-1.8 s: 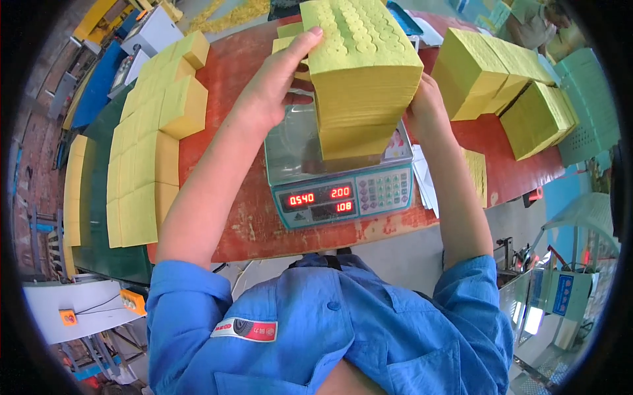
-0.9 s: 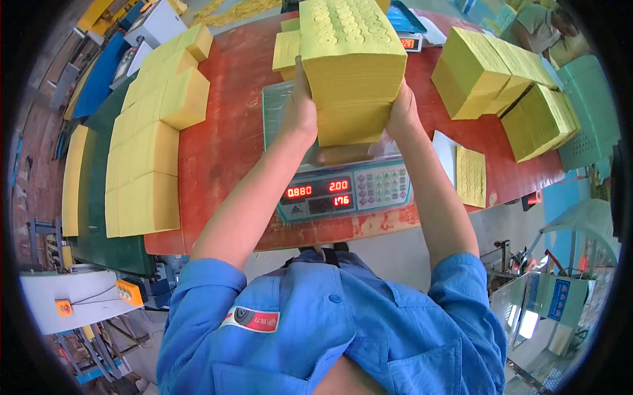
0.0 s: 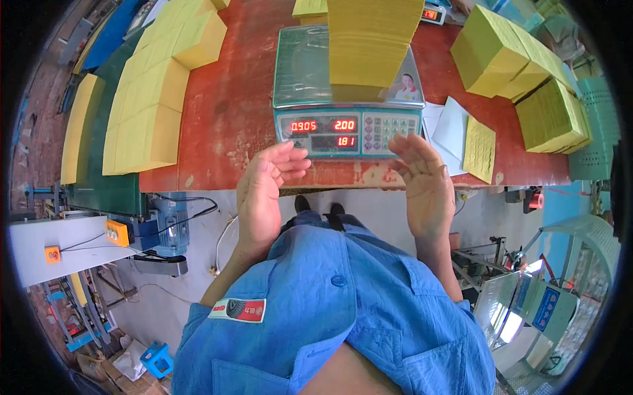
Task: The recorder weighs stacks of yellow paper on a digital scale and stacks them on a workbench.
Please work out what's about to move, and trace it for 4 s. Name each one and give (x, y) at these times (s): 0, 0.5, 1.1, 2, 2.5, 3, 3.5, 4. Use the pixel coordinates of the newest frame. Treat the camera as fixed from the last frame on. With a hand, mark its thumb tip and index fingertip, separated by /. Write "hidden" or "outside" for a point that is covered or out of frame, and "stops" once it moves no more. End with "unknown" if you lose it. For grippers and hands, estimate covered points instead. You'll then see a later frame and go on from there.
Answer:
tall yellow paper stack: (371, 39) (371, 39) (378, 30) (438, 64) (520, 109) (539, 113) (531, 117) (531, 117)
left hand: (254, 159)/(290, 140) (270, 114)/(296, 106) (333, 46)/(346, 46) (436, 30)/(436, 40) (535, 107)/(522, 100) (547, 116)/(525, 95) (447, 69)/(403, 31) (177, 96)/(161, 95)
right hand: (445, 165)/(413, 135) (440, 145)/(413, 127) (419, 81)/(406, 66) (456, 129)/(443, 117) (524, 145)/(512, 138) (533, 155)/(538, 149) (505, 93)/(502, 67) (218, 39)/(216, 30)

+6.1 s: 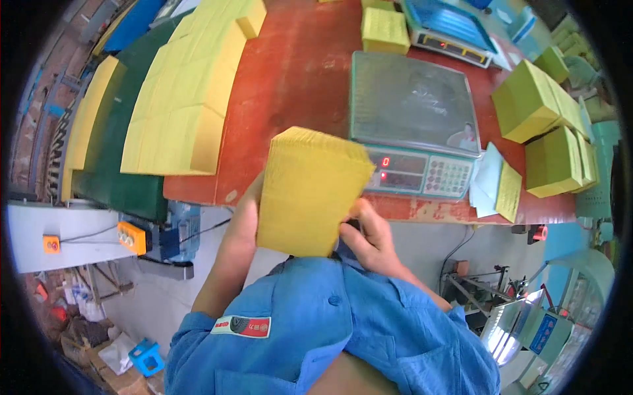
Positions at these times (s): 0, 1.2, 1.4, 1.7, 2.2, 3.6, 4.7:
yellow paper stack: (310, 193) (429, 94) (435, 92) stops
yellow paper stack: (190, 140) (190, 140) (190, 140) (190, 140) (193, 152) (208, 179) (198, 175)
left hand: (270, 170)/(289, 160) (429, 129)/(428, 97) (377, 145)/(369, 109) (209, 181)/(189, 164) (206, 176)/(180, 157) (220, 212)/(184, 171) (190, 201)/(182, 197)
right hand: (344, 231)/(340, 219) (415, 61)/(406, 42) (354, 87)/(337, 65) (199, 140)/(185, 125) (190, 131)/(189, 128) (234, 165)/(241, 152) (222, 144)/(214, 129)

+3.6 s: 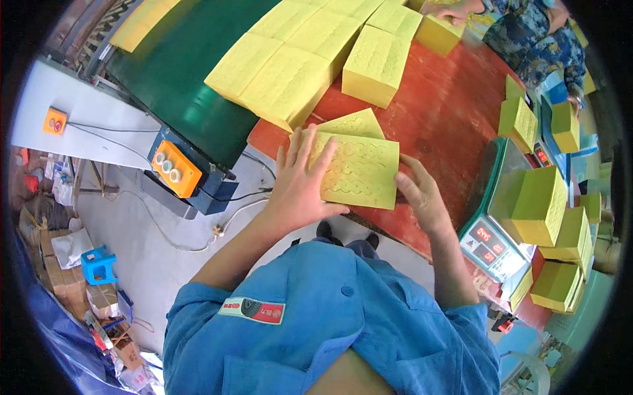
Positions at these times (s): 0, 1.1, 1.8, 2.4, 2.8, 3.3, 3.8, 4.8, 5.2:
yellow paper stack: (537, 205) (537, 205) (537, 205) (537, 205) (537, 205) (537, 205) (537, 205) (523, 223) (531, 229)
yellow paper stack: (356, 166) (341, 153) (357, 198) (407, 237) (579, 250) (576, 207) (578, 214) (570, 208) (572, 238)
left hand: (338, 203)/(330, 139) (305, 171)/(295, 160) (320, 201)/(331, 189) (365, 229)/(373, 213) (574, 224)/(565, 194) (585, 176)/(569, 167) (585, 187)/(568, 176) (555, 179)/(550, 168) (509, 204)/(508, 195)
right hand: (400, 174)/(396, 158) (387, 140)/(386, 117) (367, 194)/(388, 186) (415, 250)/(423, 215) (577, 262)/(577, 220) (587, 207)/(570, 193) (584, 215)/(570, 204) (566, 216)/(554, 196) (538, 274)/(538, 254)

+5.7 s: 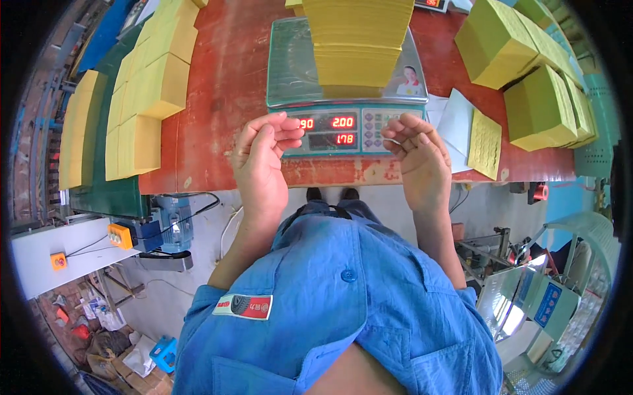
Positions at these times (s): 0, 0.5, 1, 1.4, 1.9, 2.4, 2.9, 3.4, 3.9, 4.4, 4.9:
yellow paper stack: (356, 67) (356, 67) (356, 66) (360, 73) (359, 78) (342, 79) (361, 64) stops
yellow paper stack: (358, 20) (358, 20) outside outside outside outside stops
thin bunch of yellow paper sheets: (485, 144) (485, 144) (485, 144) (485, 144) (485, 144) (485, 144) (477, 142) (470, 142) (492, 156) (483, 135) outside
left hand: (265, 125)/(281, 115) (248, 86)/(262, 70) outside outside outside outside (445, 136)/(450, 129) (461, 113)/(457, 106) (496, 145)/(500, 124) (498, 162)/(491, 120) outside
right hand: (424, 137)/(407, 116) (432, 113)/(417, 99) (425, 7)/outside (427, 45)/(416, 30) (452, 59)/(442, 41) (433, 72)/(438, 59) (483, 172)/(495, 165) (478, 176)/(493, 166) (497, 170)/(495, 161) (481, 139)/(470, 127) (482, 5)/outside

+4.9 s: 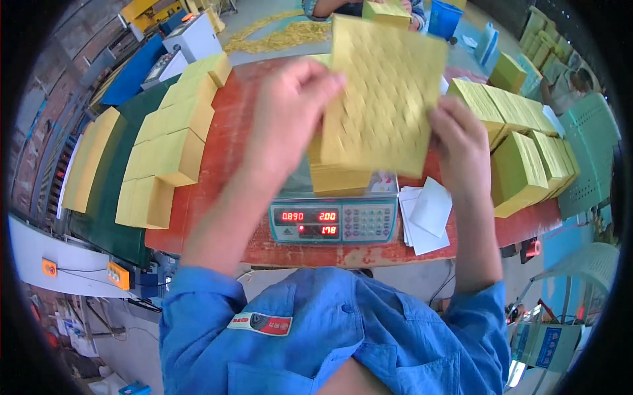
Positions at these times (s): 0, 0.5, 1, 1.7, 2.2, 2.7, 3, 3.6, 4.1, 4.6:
yellow paper stack: (318, 146) (318, 146) (318, 146) (318, 146) (347, 113) (359, 112) (353, 110) (350, 103) (360, 103) (335, 104)
thin bunch of yellow paper sheets: (382, 97) (338, 72) (336, 78) (332, 75) (322, 84) (323, 79) (316, 80) (314, 74) (326, 77) (343, 79)
left hand: (343, 81)/(335, 95) (301, 62)/(296, 73) (299, 68)/(295, 81) (276, 66)/(287, 78) (259, 81)/(296, 81) (256, 83)/(282, 80) (257, 98)/(278, 90) (254, 88)/(271, 84) (271, 86)/(284, 84) (297, 113)/(312, 96)
right hand: (432, 112)/(422, 107) (368, 65)/(369, 60) (369, 70)/(372, 59) (380, 78)/(377, 72) (368, 105)/(364, 87) (372, 120)/(372, 89) (361, 125)/(362, 91) (363, 120)/(360, 89) (367, 121)/(369, 88) (378, 109)/(368, 94)

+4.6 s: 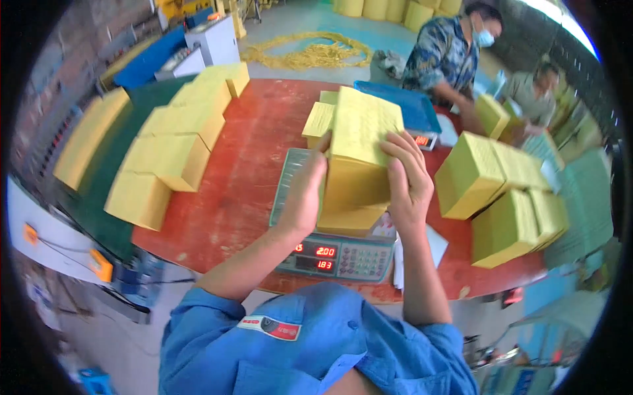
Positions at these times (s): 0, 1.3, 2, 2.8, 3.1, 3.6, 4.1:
yellow paper stack: (350, 215) (350, 215) (343, 217) (347, 224) (402, 243) (450, 252) (471, 258)
yellow paper stack: (362, 156) (371, 164) (352, 156) (347, 180) (399, 201) (464, 214) (488, 223)
thin bunch of yellow paper sheets: (366, 126) (385, 136) (353, 122) (329, 147) (373, 166) (458, 198) (483, 217)
left hand: (318, 153)/(332, 137) (341, 131)/(343, 96) (338, 123)/(340, 124) (319, 144)/(328, 153) (360, 171)/(374, 179) (465, 206)/(461, 210) (482, 229)/(471, 223)
right hand: (393, 162)/(386, 146) (409, 170)/(399, 155) (377, 153)/(361, 151) (351, 238)/(335, 234) (407, 257)/(391, 249) (467, 257)/(453, 253) (453, 279)/(447, 275)

